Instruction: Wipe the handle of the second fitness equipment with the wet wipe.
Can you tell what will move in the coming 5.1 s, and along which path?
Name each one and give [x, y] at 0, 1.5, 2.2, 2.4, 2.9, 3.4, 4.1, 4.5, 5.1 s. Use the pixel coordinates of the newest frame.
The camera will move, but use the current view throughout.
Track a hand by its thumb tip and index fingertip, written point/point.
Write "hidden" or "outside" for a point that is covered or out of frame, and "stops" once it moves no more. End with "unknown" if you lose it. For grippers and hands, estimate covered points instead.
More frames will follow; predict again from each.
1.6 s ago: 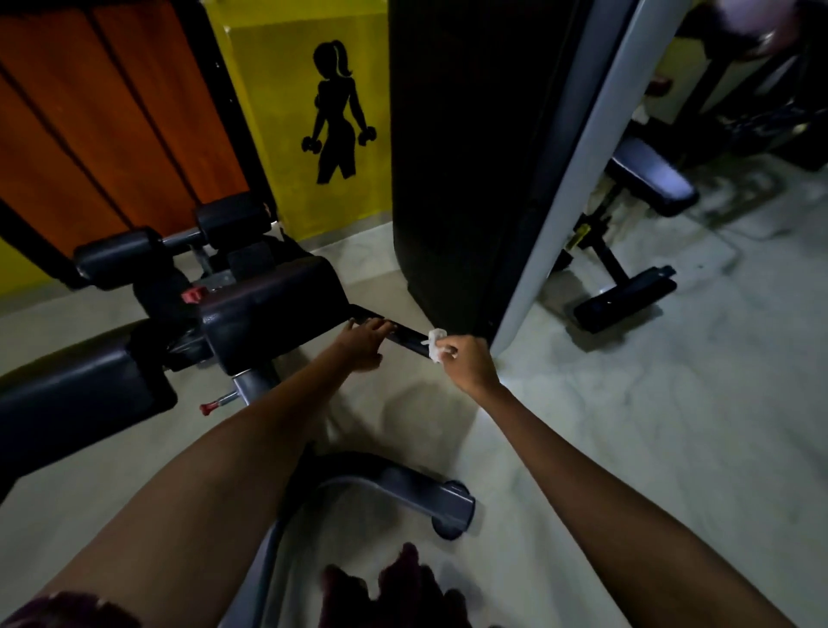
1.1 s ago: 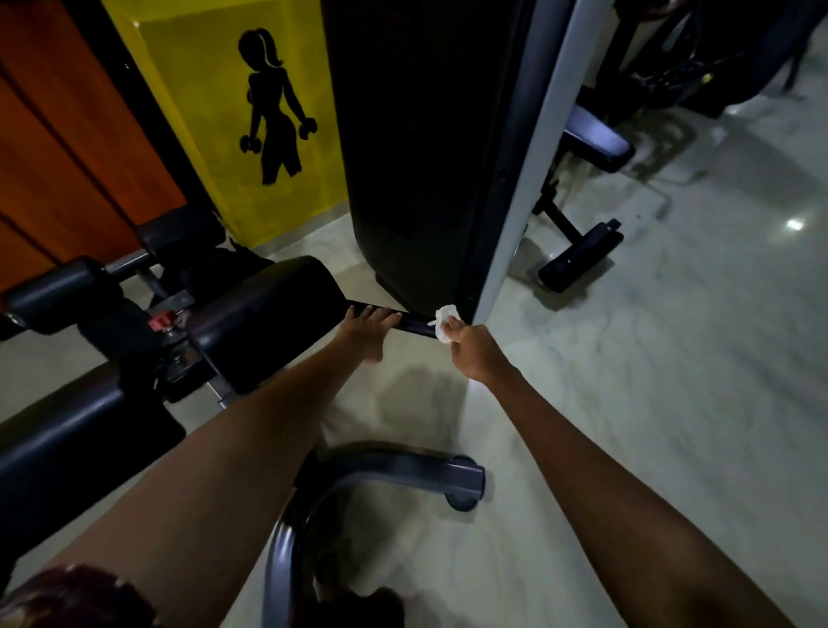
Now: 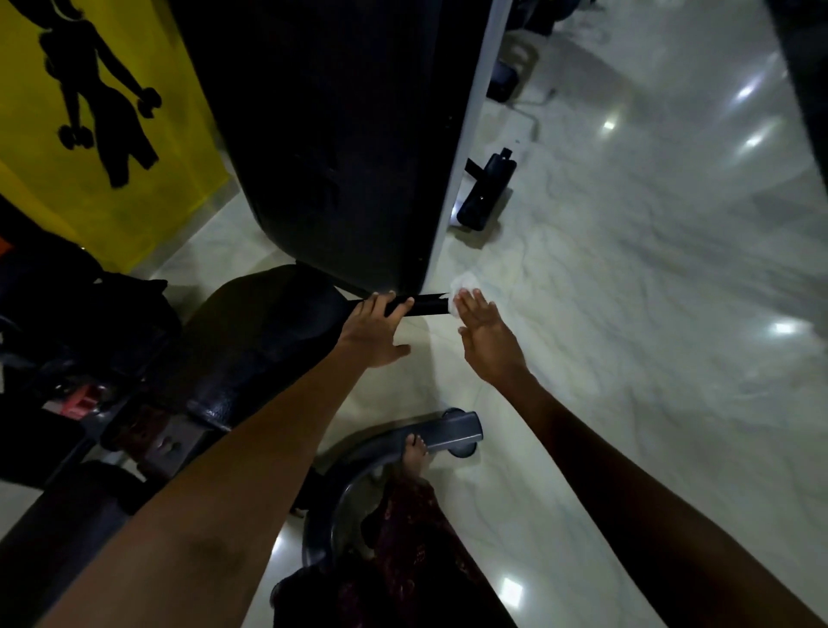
white wet wipe: [461, 294] [460, 301] [468, 310] [470, 305] [465, 314] [473, 301] [459, 293] [456, 293] [448, 298]
left hand: [411, 344]/[406, 290] [417, 357]/[401, 287] [425, 358]/[401, 286] [424, 357]/[401, 285] [422, 356]/[400, 286] [423, 355]/[401, 285] [423, 355]/[401, 285] [422, 355]/[401, 286] [411, 358]/[400, 286]
right hand: [463, 324]/[459, 296] [462, 319]/[462, 295] [475, 305]/[454, 338] [478, 294]/[456, 320] [471, 298]/[451, 323] [473, 274]/[457, 299] [456, 301]/[465, 279] [451, 310]/[459, 279] [440, 313]/[451, 284]

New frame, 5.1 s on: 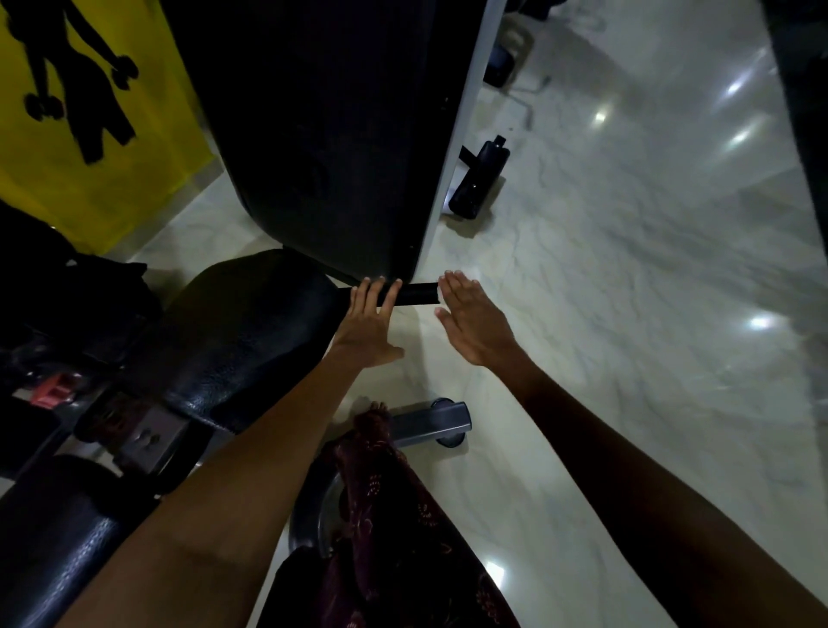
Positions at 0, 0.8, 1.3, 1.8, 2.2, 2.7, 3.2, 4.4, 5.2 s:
white wet wipe: [444, 287] [435, 288] [443, 283] [429, 291] [402, 287] [392, 286] [379, 284] [404, 285] [461, 289]
left hand: [404, 349]/[393, 275] [399, 348]/[393, 276] [392, 345]/[391, 278] [336, 331]/[337, 272] [339, 330]/[317, 250] [341, 325]/[270, 246] [300, 274]/[269, 244] [329, 287]/[271, 247] [329, 290]/[270, 249]
right hand: [435, 303]/[447, 274] [438, 312]/[447, 278] [438, 300]/[451, 271] [445, 302]/[437, 280] [422, 296]/[407, 285] [401, 298]/[389, 287] [392, 296]/[381, 294] [415, 297]/[411, 296] [468, 285]/[470, 276]

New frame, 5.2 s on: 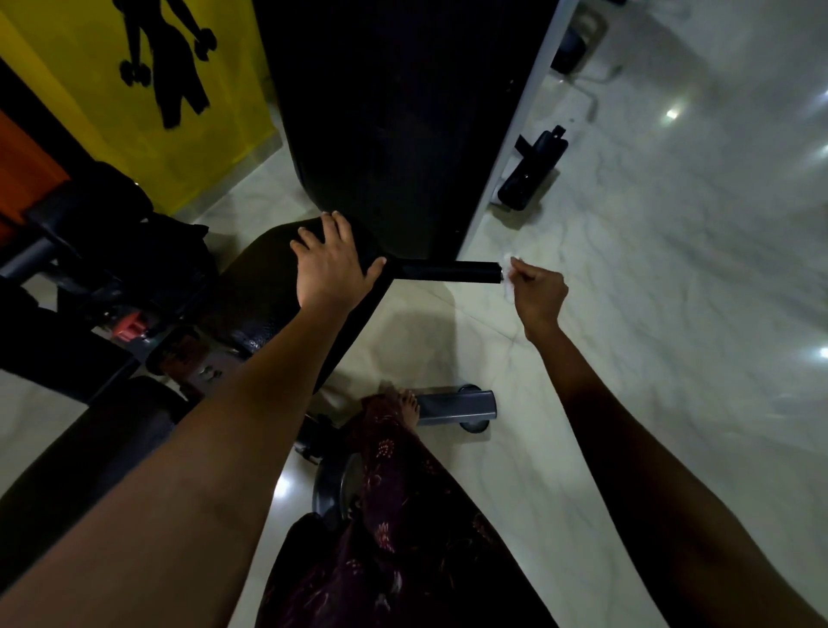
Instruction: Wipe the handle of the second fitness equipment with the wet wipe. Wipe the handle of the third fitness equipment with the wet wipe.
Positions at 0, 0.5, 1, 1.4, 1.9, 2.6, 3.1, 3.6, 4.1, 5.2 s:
white wet wipe: [507, 271] [505, 276] [506, 276] [510, 272] [511, 269] [504, 267] [512, 269] [530, 275] [748, 308] outside
left hand: [381, 257]/[332, 213] [382, 258]/[331, 214] [381, 257]/[331, 214] [381, 258]/[331, 213] [381, 258]/[331, 216] [380, 257]/[331, 214] [375, 251]/[330, 213] [511, 268]/[504, 266] [705, 318]/[730, 315] outside
right hand: [515, 267]/[518, 259] [503, 271]/[507, 258] [499, 259]/[504, 273] [499, 276]/[502, 269] [508, 266]/[506, 285] [511, 281]/[516, 258] [514, 277]/[518, 271] [542, 267]/[546, 273] [764, 303]/[772, 293] outside

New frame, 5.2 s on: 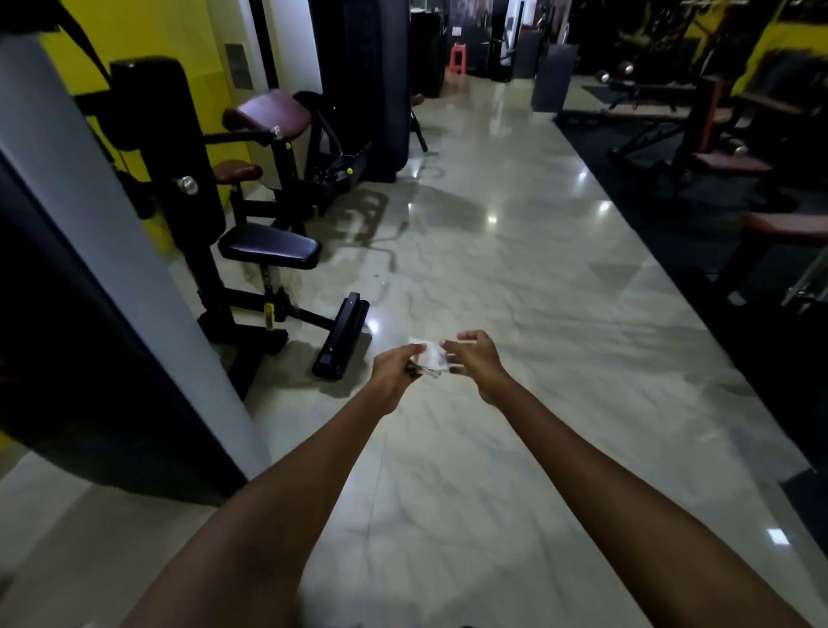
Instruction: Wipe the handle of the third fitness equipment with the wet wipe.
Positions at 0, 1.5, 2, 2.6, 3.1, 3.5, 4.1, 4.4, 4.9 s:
white wet wipe: [430, 357] [443, 180] [457, 148] [465, 130] [464, 112] [471, 96] [466, 81] [465, 75] [465, 63]
left hand: [426, 349]/[427, 350] [443, 180]/[444, 179] [458, 145]/[458, 149] [463, 126]/[465, 127] [465, 111]/[465, 112] [472, 98]/[472, 98] [466, 82]/[467, 82] [465, 75]/[465, 75] [465, 66]/[465, 64]
right hand: [442, 345]/[456, 338] [450, 173]/[449, 174] [462, 144]/[464, 141] [468, 128]/[467, 126] [468, 113]/[468, 109] [474, 95]/[474, 94] [470, 81]/[469, 79] [468, 74]/[468, 72] [468, 63]/[468, 61]

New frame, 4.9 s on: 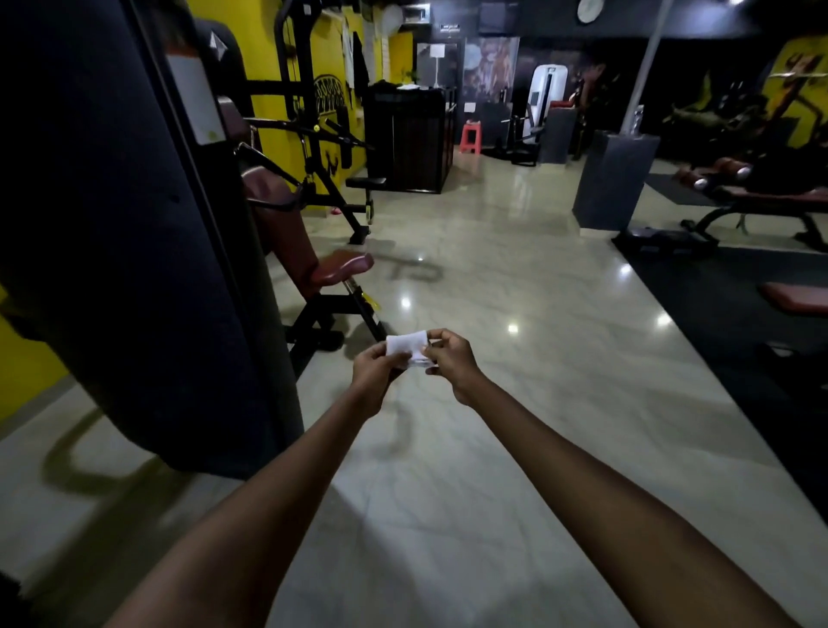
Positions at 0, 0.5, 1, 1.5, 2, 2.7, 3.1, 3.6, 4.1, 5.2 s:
white wet wipe: [409, 348] [412, 268] [428, 206] [423, 178] [400, 150] [376, 141] [362, 124] [346, 125] [338, 122] [346, 128]
left hand: [405, 360]/[409, 350] [411, 269]/[412, 263] [426, 214]/[430, 207] [421, 181]/[422, 177] [397, 155]/[398, 152] [374, 144]/[368, 141] [361, 135]/[347, 133] [358, 146]/[345, 136] stops
right hand: [425, 350]/[423, 339] [424, 263]/[422, 256] [433, 206]/[434, 202] [428, 176]/[430, 172] [403, 148]/[404, 146] [378, 139]/[379, 137] [364, 121]/[363, 121] [347, 129]/[349, 128] [339, 123]/[336, 122] [348, 131]/[347, 129]

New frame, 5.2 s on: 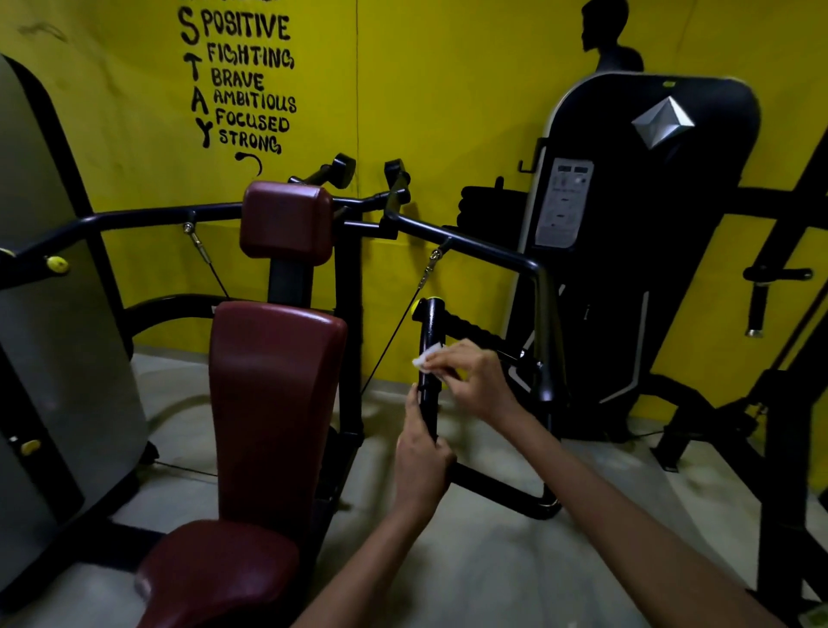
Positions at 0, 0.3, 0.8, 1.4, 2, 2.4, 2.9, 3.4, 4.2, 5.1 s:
white wet wipe: [428, 356] [428, 312] [429, 305] [424, 340] [422, 368] [421, 294] [425, 293] [431, 330] [424, 327] [445, 350]
left hand: [435, 442]/[414, 379] [438, 439]/[452, 398] [454, 446]/[452, 447] [452, 466]/[449, 454] [465, 494]/[445, 458] [467, 493]/[446, 460] [465, 475]/[448, 461] [459, 469]/[447, 460] stops
right hand: [433, 371]/[423, 361] [434, 320]/[427, 311] [438, 318]/[430, 302] [445, 352]/[425, 348] [434, 396]/[421, 379] [422, 313]/[422, 295] [419, 306]/[426, 295] [452, 295]/[427, 327] [447, 281]/[419, 323] [453, 292]/[431, 343]

